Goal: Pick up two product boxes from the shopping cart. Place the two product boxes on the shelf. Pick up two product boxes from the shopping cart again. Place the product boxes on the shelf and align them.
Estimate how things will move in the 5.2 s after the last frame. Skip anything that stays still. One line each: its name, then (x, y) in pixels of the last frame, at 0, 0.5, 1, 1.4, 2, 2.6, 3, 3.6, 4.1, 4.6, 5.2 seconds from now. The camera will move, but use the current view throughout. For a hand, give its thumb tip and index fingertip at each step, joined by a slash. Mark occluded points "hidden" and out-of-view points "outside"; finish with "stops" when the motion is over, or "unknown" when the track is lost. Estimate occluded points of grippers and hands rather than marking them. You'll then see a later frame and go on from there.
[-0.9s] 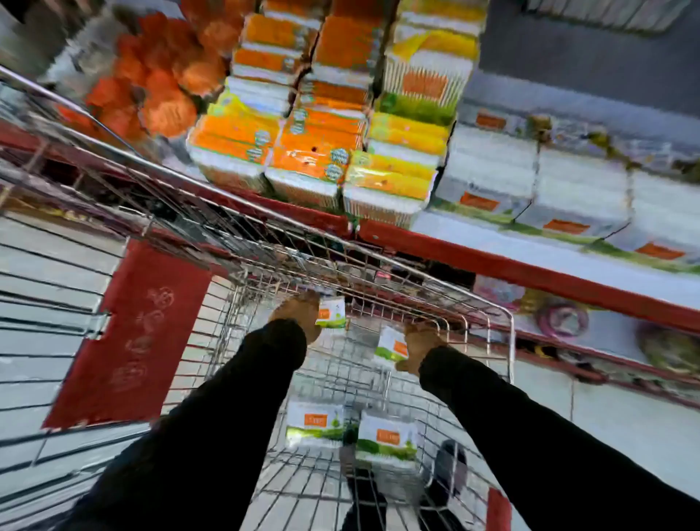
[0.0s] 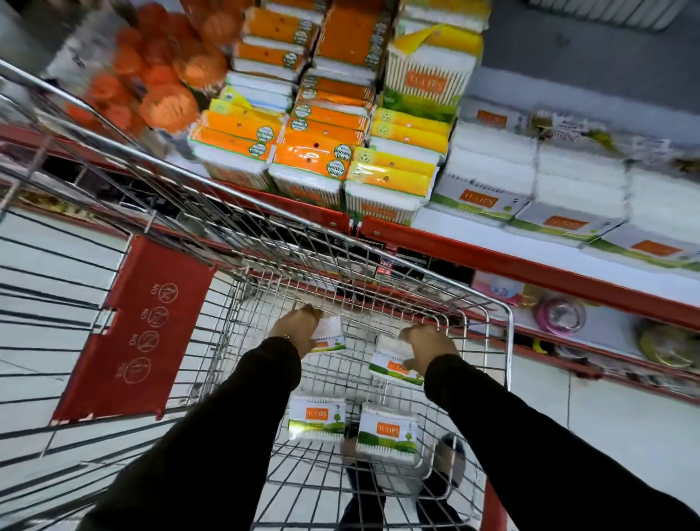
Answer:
white and green cotton swab box: (326, 334) (336, 335) (458, 266) (503, 212) (498, 219) (477, 217) stops
white and green cotton swab box: (395, 360) (418, 364) (561, 295) (570, 229) (558, 235) (570, 243) stops
white and green cotton swab box: (317, 418) (317, 418) (317, 418) (317, 418) (317, 418) (317, 418) (317, 418) (326, 424) (345, 377) (505, 326) outside
white and green cotton swab box: (387, 434) (387, 434) (387, 434) (387, 434) (387, 434) (387, 434) (387, 434) (384, 436) (418, 391) (654, 372) outside
left hand: (315, 340)/(317, 316) (318, 352)/(323, 323) (440, 269)/(463, 209) (481, 202)/(512, 160) (491, 225)/(510, 184) (377, 370)/(376, 335) (322, 426)/(321, 381) (317, 429)/(321, 389) (330, 400)/(335, 364) (507, 338)/(512, 285) outside
right hand: (407, 366)/(405, 337) (449, 383)/(435, 361) (628, 318)/(614, 259) (643, 243)/(616, 194) (602, 254)/(605, 205) (435, 397)/(433, 353) (398, 441)/(401, 402) (398, 447)/(395, 407) (445, 409)/(434, 384) outside/(686, 346) outside

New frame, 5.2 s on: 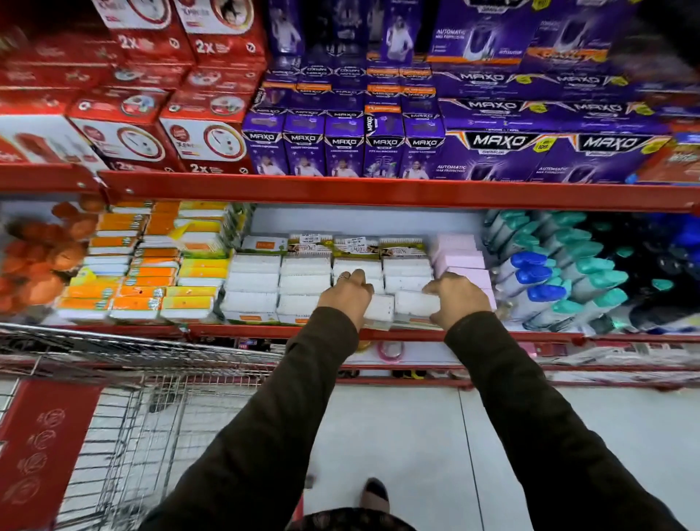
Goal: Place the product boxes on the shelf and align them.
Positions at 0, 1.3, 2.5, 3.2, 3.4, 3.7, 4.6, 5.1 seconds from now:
white and green cotton swab box: (299, 309) (299, 309) (302, 308) (293, 308) (291, 306) (284, 304) stops
white and green cotton swab box: (376, 311) (360, 310) (357, 310) (350, 309) stops
left hand: (350, 306)/(364, 288) (345, 314)/(363, 334) (278, 312)/(298, 319) (225, 316)/(246, 317) (225, 314)/(245, 317) (243, 306)/(255, 310) (348, 309)/(339, 274) (349, 304)/(338, 271)
right hand: (438, 313)/(424, 290) (427, 311)/(409, 322) (385, 307)/(360, 320) (331, 306)/(304, 321) (330, 302)/(305, 316) (313, 300)/(310, 312) (374, 302)/(391, 275) (369, 297)/(387, 269)

